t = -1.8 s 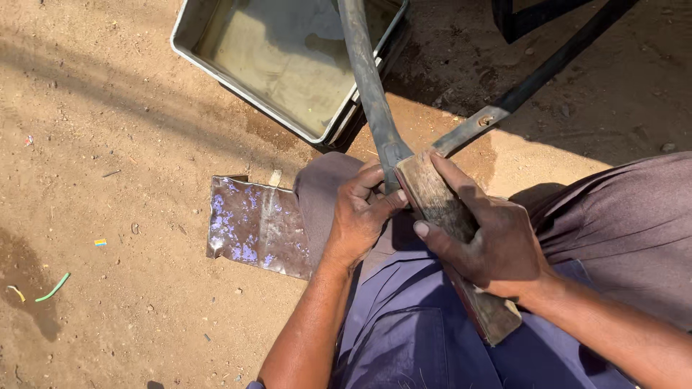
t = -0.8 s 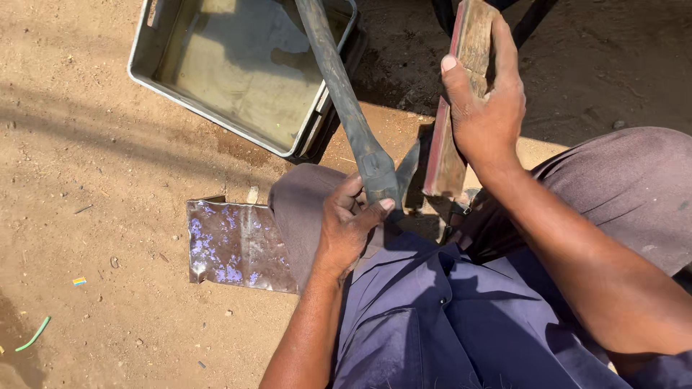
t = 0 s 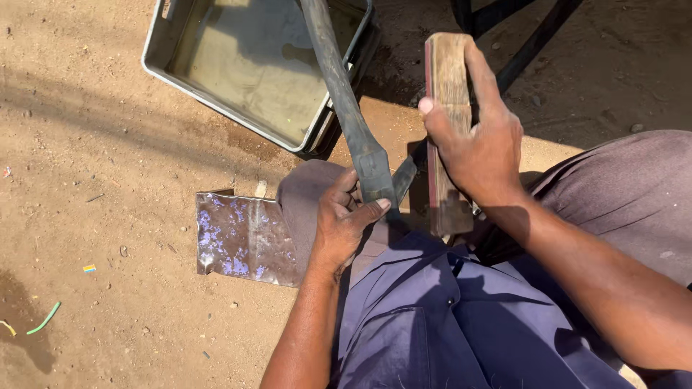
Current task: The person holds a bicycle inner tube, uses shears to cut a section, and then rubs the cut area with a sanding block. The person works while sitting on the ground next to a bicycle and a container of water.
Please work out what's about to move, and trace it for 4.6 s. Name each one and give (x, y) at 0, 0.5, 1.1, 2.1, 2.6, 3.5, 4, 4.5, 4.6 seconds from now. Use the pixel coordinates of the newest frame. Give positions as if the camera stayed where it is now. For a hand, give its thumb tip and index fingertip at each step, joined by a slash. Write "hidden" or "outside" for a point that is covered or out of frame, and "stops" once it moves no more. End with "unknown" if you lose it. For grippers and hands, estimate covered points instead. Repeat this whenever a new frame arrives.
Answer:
black rubber inner tube: (354, 124) (372, 127) (353, 132) (362, 104) (344, 141) (325, 131) (331, 125) (339, 144) (322, 136)
wooden sanding block: (449, 132) (443, 233) (434, 86) (406, 165) (405, 88) (409, 185) (393, 211) (379, 109) (402, 113)
left hand: (392, 208)/(387, 171) (398, 211)/(393, 187) (394, 208)/(393, 178) (394, 220)/(388, 168) (386, 215)/(379, 187) (362, 195)/(356, 183) (368, 200)/(368, 186) (366, 205)/(363, 185) (359, 194)/(350, 179)
right hand: (423, 113)/(470, 51) (408, 171)/(433, 102) (418, 59)/(473, 3) (386, 144)/(409, 86) (386, 58)/(428, 12) (380, 160)/(405, 87) (366, 187)/(382, 125) (361, 82)/(396, 31) (382, 80)/(415, 25)

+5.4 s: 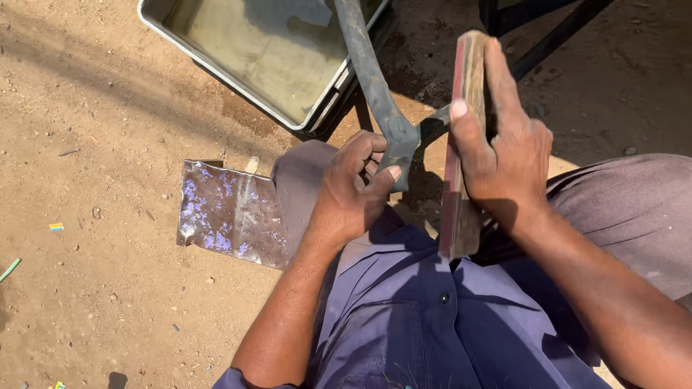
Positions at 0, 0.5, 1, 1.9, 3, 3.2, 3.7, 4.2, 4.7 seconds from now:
black rubber inner tube: (379, 99) (398, 106) (406, 117) (362, 106) (377, 105) (357, 124) (362, 124) (361, 75) (363, 133)
wooden sanding block: (466, 146) (447, 214) (460, 95) (502, 113) (419, 223) (440, 98) (411, 233) (387, 182) (405, 92)
left hand: (399, 180)/(393, 161) (412, 190)/(414, 167) (414, 196)/(419, 173) (387, 178)/(375, 147) (386, 199)/(383, 172) (381, 197)/(372, 171) (368, 201)/(363, 175) (376, 206)/(370, 171) (381, 217)/(371, 181)
right hand: (459, 117)/(497, 59) (445, 155)/(471, 94) (464, 59)/(504, 8) (506, 73)/(501, 43) (400, 183)/(427, 107) (428, 83)/(479, 15) (390, 159)/(416, 88) (365, 167)/(388, 97) (394, 50)/(444, 8)

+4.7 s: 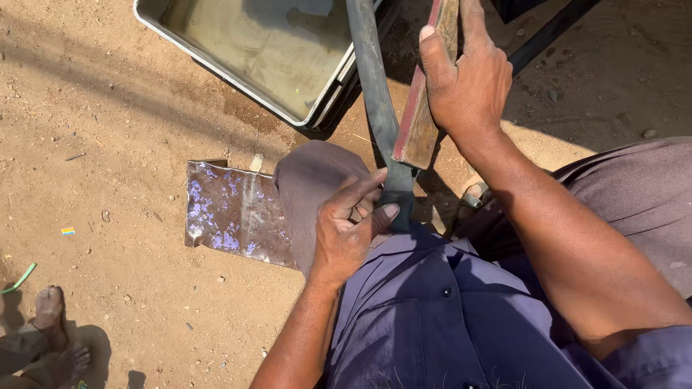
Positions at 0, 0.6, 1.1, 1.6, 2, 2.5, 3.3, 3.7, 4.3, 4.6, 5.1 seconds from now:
black rubber inner tube: (383, 121) (393, 116) (393, 112) (382, 118) (386, 123) (403, 117) (424, 123) (426, 116) (415, 125) (408, 120) (422, 117)
wooden sanding block: (429, 76) (433, 238) (422, 112) (456, 81) (465, 97) (444, 234) (450, 248) (455, 232) (469, 240) (510, 122) (472, 253)
left hand: (401, 209)/(391, 171) (400, 200)/(389, 157) (406, 212)/(397, 165) (397, 206)/(388, 156) (401, 208)/(390, 160) (405, 200)/(396, 152) (423, 208)/(419, 161) (424, 208)/(421, 165) (432, 207)/(434, 183) (439, 189)/(436, 169) (434, 190)/(432, 172)
right hand: (419, 30)/outside (418, 186)/(437, 111) (415, 88)/(452, 25) (451, 58)/(496, 1) (458, 67)/(503, 12) (424, 188)/(451, 109) (437, 184)/(468, 113) (438, 178)/(471, 105) (447, 210)/(473, 135) (488, 83)/(536, 20) (443, 202)/(472, 118)

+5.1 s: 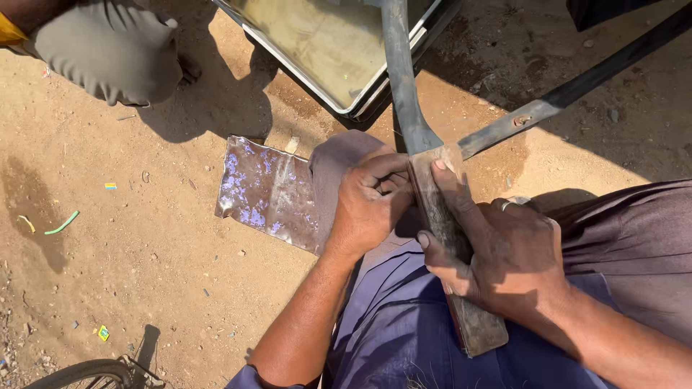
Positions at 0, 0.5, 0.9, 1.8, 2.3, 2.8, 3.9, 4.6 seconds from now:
black rubber inner tube: (409, 111) (410, 92) (395, 114) (366, 110) (379, 106) (380, 105) (386, 102) (374, 95)
wooden sanding block: (456, 249) (448, 131) (438, 114) (464, 91) (444, 237) (420, 149) (432, 218) (450, 215)
left hand: (421, 185)/(418, 167) (419, 200)/(423, 175) (411, 190)/(407, 181) (396, 185)/(395, 170) (394, 189)/(399, 169) (391, 190)/(391, 166) (398, 197)/(404, 169) (395, 193)/(398, 164)
right hand: (428, 197)/(457, 112) (424, 115)/(465, 39) (416, 99)/(463, 23) (444, 69)/(505, 2) (416, 180)/(447, 101) (405, 134)/(436, 68) (421, 135)/(449, 71) (425, 184)/(447, 102)

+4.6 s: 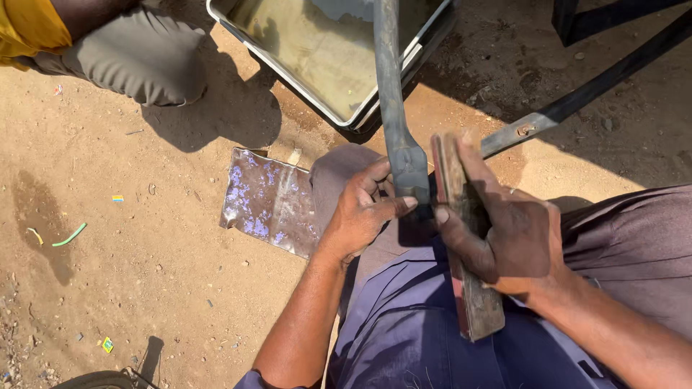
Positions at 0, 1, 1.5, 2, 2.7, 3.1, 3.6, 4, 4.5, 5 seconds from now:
black rubber inner tube: (395, 119) (461, 122) (411, 119) (425, 121) (434, 113) (432, 114) (380, 105) (420, 48) (440, 98) (421, 88)
wooden sanding block: (466, 236) (517, 131) (501, 165) (465, 244) (515, 161) (495, 121) (488, 126) (440, 167) (506, 78) (507, 115)
left hand: (411, 212)/(415, 184) (469, 219)/(461, 203) (437, 209)/(435, 161) (433, 223)/(437, 177) (450, 212)/(449, 173) (452, 204)/(455, 173) (404, 172)/(398, 139) (424, 190)/(421, 141) (436, 209)/(443, 171) (431, 190)/(424, 151)
right hand: (442, 204)/(466, 128) (466, 127)/(515, 51) (463, 150)/(507, 74) (443, 203)/(469, 127) (488, 144)/(524, 64) (474, 128)/(496, 53) (461, 99)/(484, 41) (409, 140)/(432, 70) (495, 46)/outside (497, 73)/outside

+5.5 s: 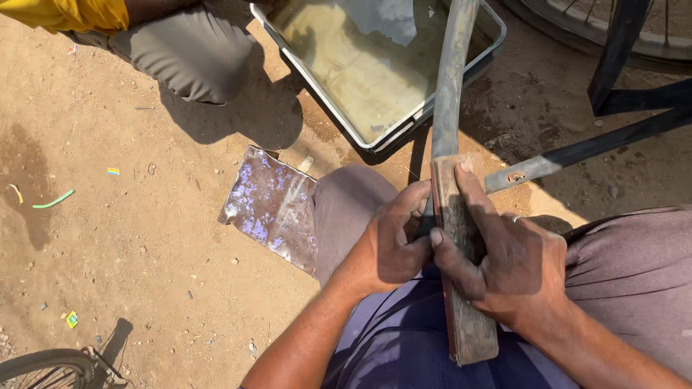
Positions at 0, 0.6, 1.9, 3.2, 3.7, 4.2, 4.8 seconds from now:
black rubber inner tube: (446, 130) (427, 139) (427, 139) (416, 140) (399, 147) (405, 136) (413, 144)
wooden sanding block: (463, 259) (481, 109) (494, 202) (452, 245) (466, 137) (510, 173) (448, 172)
left hand: (431, 235)/(432, 180) (439, 230)/(437, 182) (428, 224)/(426, 188) (426, 222)/(431, 204) (418, 223)/(421, 210) (423, 217)/(422, 199) (421, 232)/(424, 208)
right hand: (445, 190)/(486, 119) (478, 86)/(547, 24) (461, 183)/(509, 110) (434, 200)/(466, 134) (462, 117)/(516, 69) (505, 145)/(559, 91) (439, 150)/(476, 94)

